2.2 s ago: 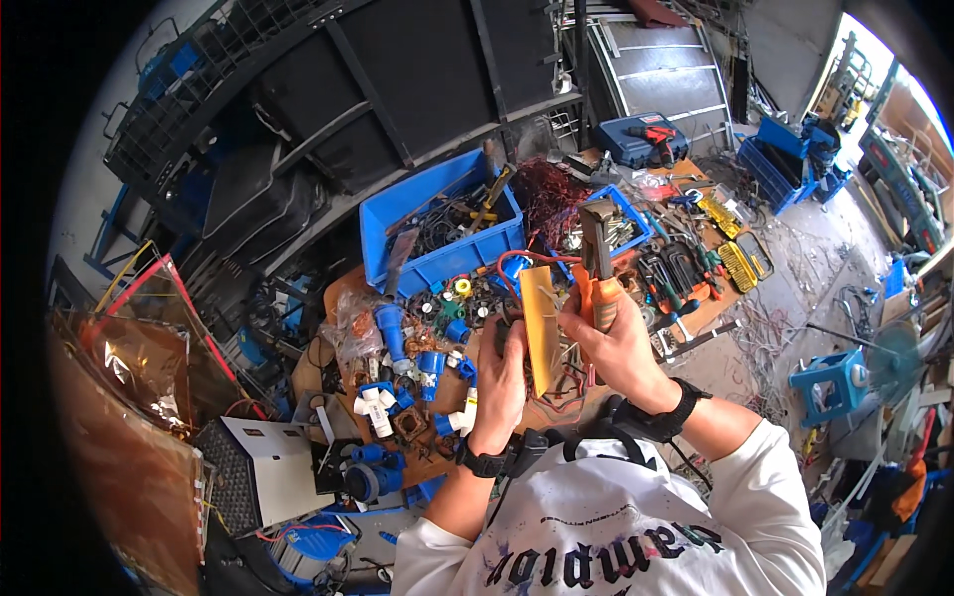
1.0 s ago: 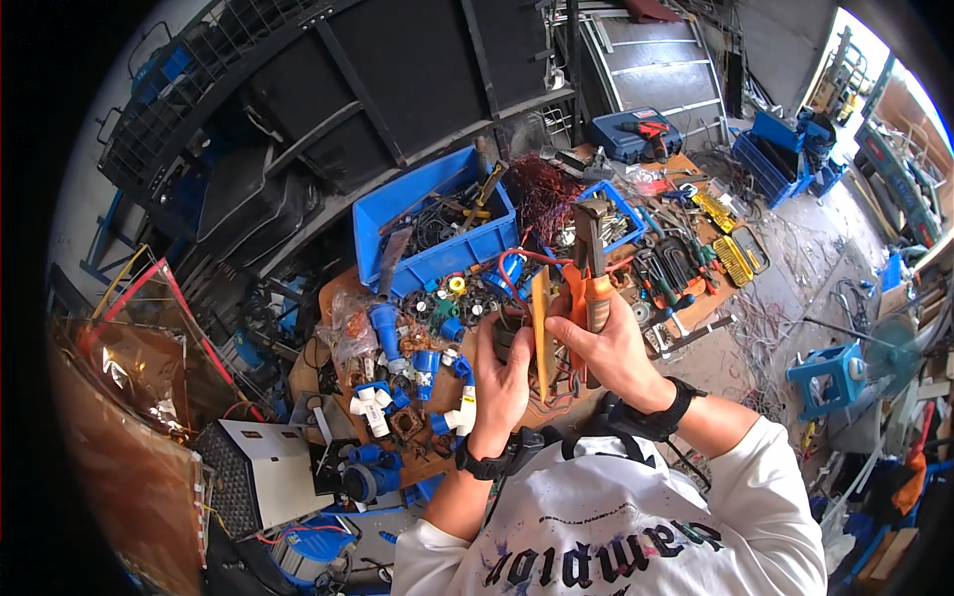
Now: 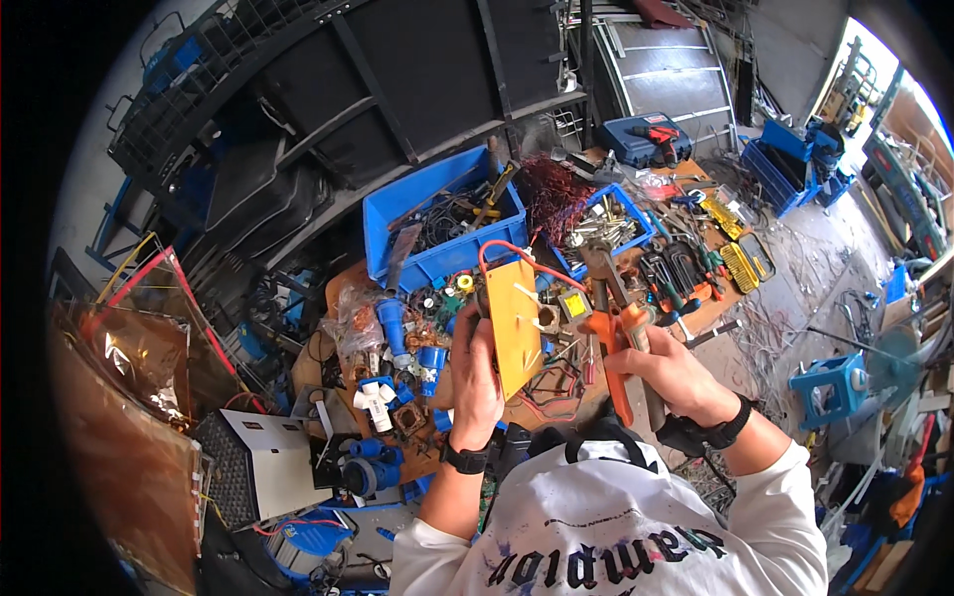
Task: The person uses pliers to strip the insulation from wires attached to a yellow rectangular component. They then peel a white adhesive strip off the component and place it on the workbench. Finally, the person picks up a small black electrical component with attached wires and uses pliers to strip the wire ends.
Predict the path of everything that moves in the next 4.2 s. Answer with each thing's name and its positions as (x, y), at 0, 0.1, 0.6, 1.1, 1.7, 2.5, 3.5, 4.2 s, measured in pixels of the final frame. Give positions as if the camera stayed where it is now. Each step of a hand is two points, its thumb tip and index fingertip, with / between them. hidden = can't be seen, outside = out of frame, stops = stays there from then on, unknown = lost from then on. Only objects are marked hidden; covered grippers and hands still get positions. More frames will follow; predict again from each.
yellow rectangular board: (513, 326) (507, 325) (491, 328) (483, 333) (497, 318) (500, 304) (512, 315) (508, 323)
orange-handled pliers: (616, 320) (616, 328) (604, 319) (587, 344) (582, 343) (557, 353) (564, 361) (560, 367)
black component with red wires: (481, 308) hidden hidden hidden hidden (473, 278) (478, 304) (473, 316)
white plastic strip: (526, 294) (520, 291) (504, 294) (497, 298) (513, 281) (517, 274) (529, 288) hidden
left hand: (480, 324)/(491, 304) (476, 321)/(485, 301) (458, 324)/(469, 307) (446, 330)/(463, 310) (471, 320)/(475, 286) (465, 291)/(478, 276) (480, 305)/(492, 289) (483, 319)/(486, 297)
right hand: (612, 360)/(598, 341) (608, 358)/(600, 350) (615, 364)/(593, 337) (615, 398)/(607, 392) (617, 404)/(572, 359) (603, 397)/(553, 372) (619, 393)/(554, 383) (619, 391)/(568, 388)

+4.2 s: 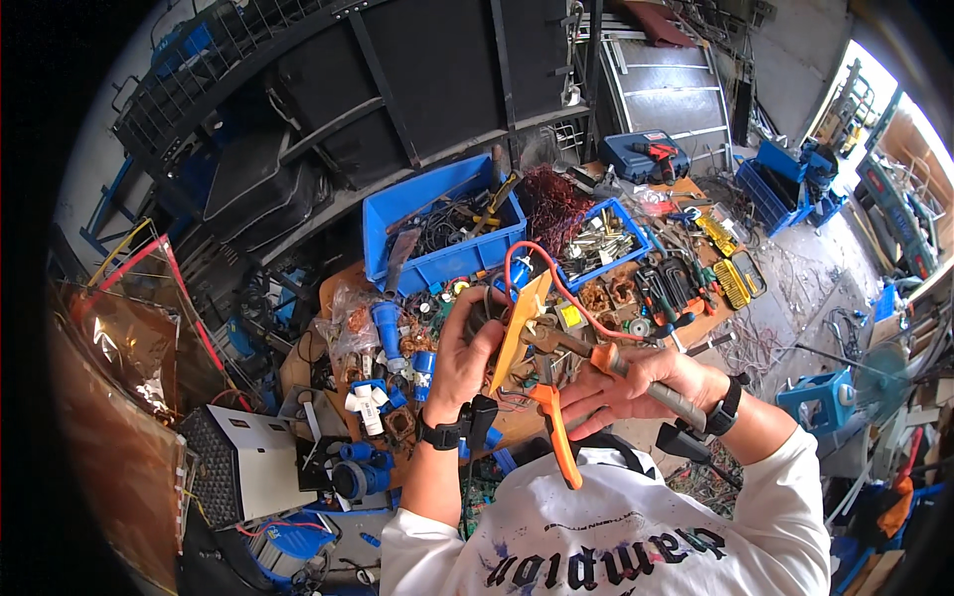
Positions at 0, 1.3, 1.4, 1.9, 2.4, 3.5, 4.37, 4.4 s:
yellow rectangular board: (520, 326) (494, 304) (499, 306) (540, 278) (571, 277) (584, 263) (609, 257) (610, 257)
orange-handled pliers: (572, 370) (618, 321) (626, 316) (642, 305) (674, 292) (675, 290) (688, 291) (688, 291)
black component with red wires: (486, 317) hidden hidden (514, 301) (548, 283) (556, 268) hidden hidden
white plastic strip: hidden (500, 284) (508, 283) (542, 265) (576, 247) (591, 232) (618, 227) (619, 227)
left hand: (497, 321)/(498, 300) (462, 309)/(494, 286) (485, 310)/(497, 291) (554, 308)/(518, 279) (581, 283)/(545, 266) (587, 270)/(558, 250) (618, 264)/(585, 247) (619, 264)/(585, 247)
right hand: (629, 393)/(579, 391) (661, 356)/(640, 343) (674, 347)/(646, 328) (680, 341)/(654, 326) (707, 327)/(678, 319) (712, 323)/(682, 308) (731, 322)/(703, 316) (731, 323)/(704, 318)

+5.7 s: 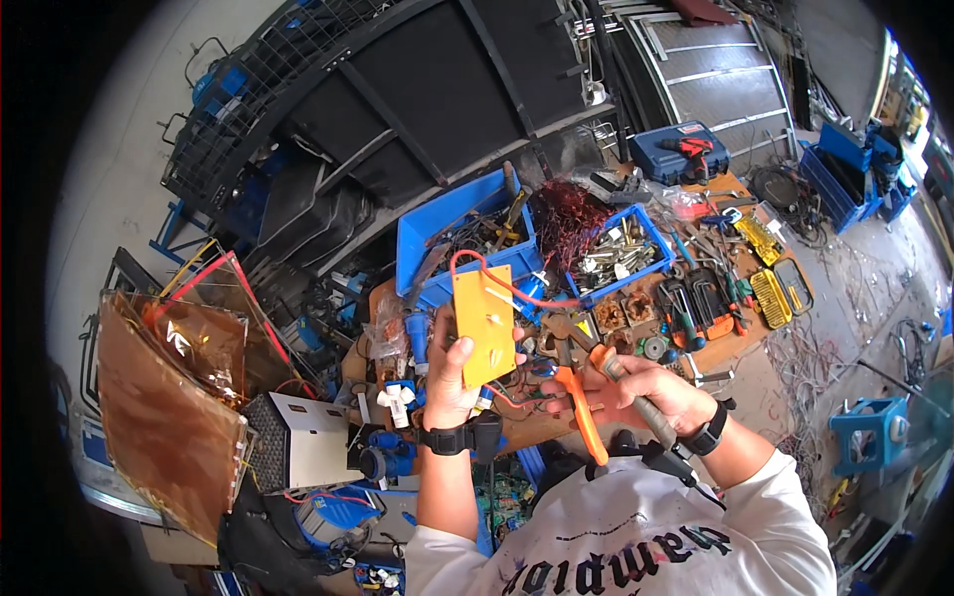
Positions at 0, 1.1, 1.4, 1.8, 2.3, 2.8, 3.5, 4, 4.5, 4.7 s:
yellow rectangular board: (484, 325) (514, 343) (516, 344) (519, 343) (522, 343) (520, 342) (513, 341) (514, 345) (494, 341) (488, 342)
orange-handled pliers: (583, 362) (575, 384) (580, 383) (582, 382) (581, 383) (579, 385) (574, 384) (573, 390) (575, 388) (588, 362)
black component with red wires: hidden (481, 338) (482, 341) (486, 340) (491, 341) (490, 341) (482, 343) (483, 347) (465, 346) (458, 348)
white plastic strip: (498, 295) hidden hidden hidden hidden hidden hidden hidden (509, 317) (501, 316)
left hand: (468, 341)/(477, 304) (497, 361)/(500, 317) (497, 364)/(500, 319) (504, 360)/(501, 323) (514, 362)/(504, 330) (514, 358)/(506, 329) (505, 357)/(497, 325) (508, 360)/(499, 333) (484, 355)/(485, 328) (474, 354)/(480, 327)
right hand: (621, 405)/(576, 375) (628, 412)/(575, 403) (627, 410)/(568, 399) (599, 398)/(578, 400) (588, 408)/(582, 414) (584, 418)/(571, 410) (586, 427)/(582, 422) (572, 427)/(584, 431) (578, 426)/(575, 421) (587, 390)/(581, 395)

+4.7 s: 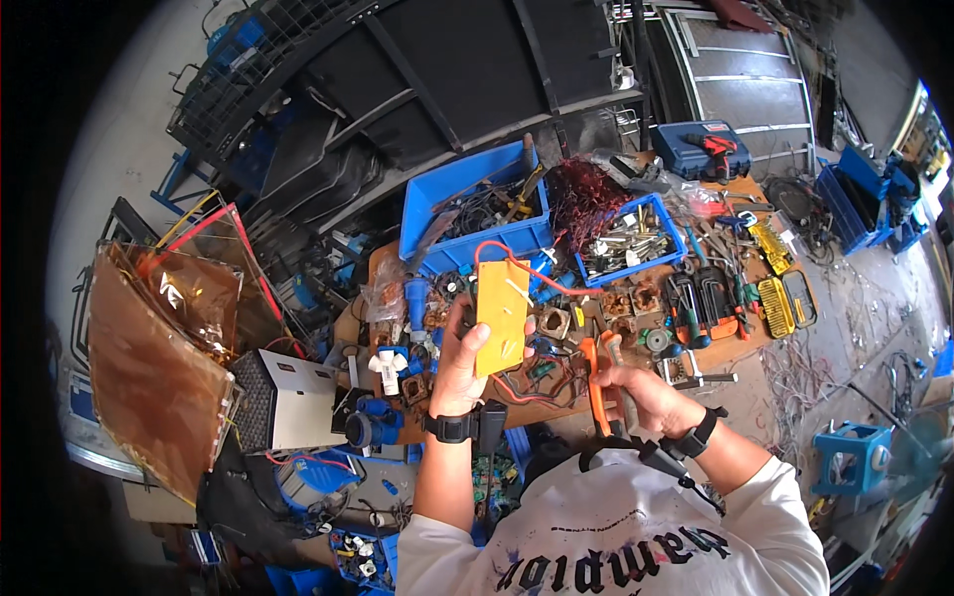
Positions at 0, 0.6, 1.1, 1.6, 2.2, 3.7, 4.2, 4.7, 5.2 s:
yellow rectangular board: (501, 316) (449, 343) (399, 359) (394, 337) (390, 346) (361, 341) (356, 359) (368, 356) (375, 345)
orange-handled pliers: (599, 347) (571, 344) (519, 343) (453, 344) (413, 363) (592, 376) (581, 367) stops
black component with red wires: (468, 319) hidden hidden hidden (369, 338) hidden hidden hidden hidden
white plastic strip: (517, 289) (462, 318) (415, 339) (412, 321) (409, 331) (367, 320) (372, 322) (376, 324) (381, 327)
left hand: (487, 327)/(493, 299) (432, 350)/(440, 327) (374, 365)/(402, 339) (363, 342)/(413, 325) (365, 356)/(403, 317) (347, 347)/(352, 328) (343, 366)/(350, 352) (356, 363)/(364, 348) (361, 352)/(367, 336)
right hand: (595, 376)/(587, 381) (572, 379)/(566, 378) (548, 397)/(533, 367) (500, 405)/(498, 396) (472, 424)/(455, 360) (600, 394)/(597, 383) (585, 384)/(581, 377) (590, 379)/(591, 379) (601, 384)/(604, 382)

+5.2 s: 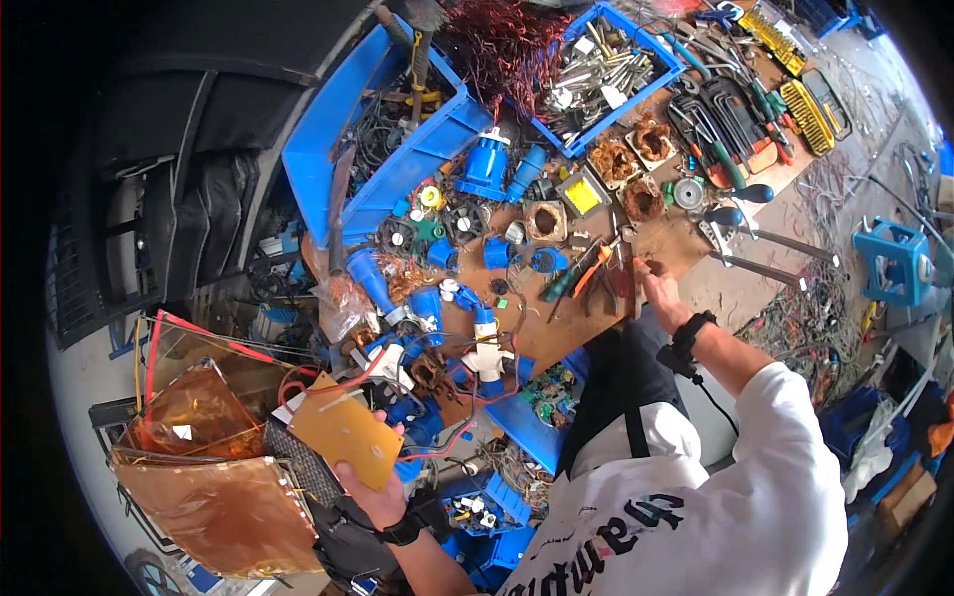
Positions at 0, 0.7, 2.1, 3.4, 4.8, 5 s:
yellow rectangular board: (346, 431) (333, 446) (343, 517) (397, 553) (344, 463) (364, 452)
black component with red wires: hidden (312, 460) (338, 520) (377, 547) (342, 475) (347, 467)
white plastic strip: (335, 402) (316, 404) (348, 511) hidden hidden hidden
left hand: (335, 465)/(330, 418) (319, 485)/(323, 411) (383, 549)/(332, 500) (435, 581)/(375, 534) (338, 488)/(339, 440) (345, 474)/(355, 444)
right hand: (637, 275)/(637, 268) (390, 438)/(374, 402) (382, 525)/(387, 504) (396, 552)/(393, 543) (393, 530)/(361, 426) (407, 505)/(363, 411)

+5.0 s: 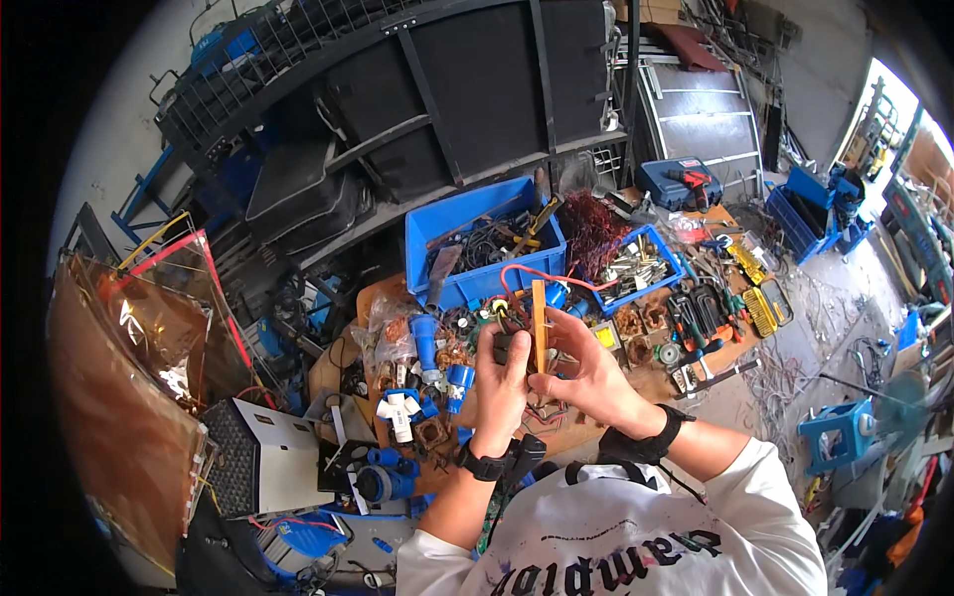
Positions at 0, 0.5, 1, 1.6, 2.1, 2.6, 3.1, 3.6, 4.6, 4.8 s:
yellow rectangular board: (538, 328) (553, 323) (602, 331) (624, 326) (675, 353) (712, 383) (704, 374) (652, 326) (691, 312) (700, 312)
black component with red wires: (507, 343) (512, 345) (484, 335) (470, 339) (487, 354) (502, 374) (502, 371) hidden hidden hidden
white plastic strip: hidden hidden (542, 338) (575, 325) (640, 359) (685, 389) (671, 381) (595, 341) (661, 387) (670, 379)
left hand: (521, 333)/(521, 332) (510, 326)/(515, 334) (448, 315)/(488, 316) (454, 324)/(473, 328) (498, 355)/(488, 343) (515, 372)/(497, 368) (512, 371)/(504, 366) (619, 367)/(608, 350) (659, 366)/(663, 368) (669, 361)/(673, 363)
right hand: (531, 384)/(547, 310) (547, 384)/(551, 305) (608, 348)/(585, 292) (633, 340)/(620, 302) (681, 367)/(678, 339) (717, 395)/(717, 372) (706, 387)/(703, 365) (653, 345)/(645, 319) (694, 339)/(683, 311) (704, 345)/(695, 314)

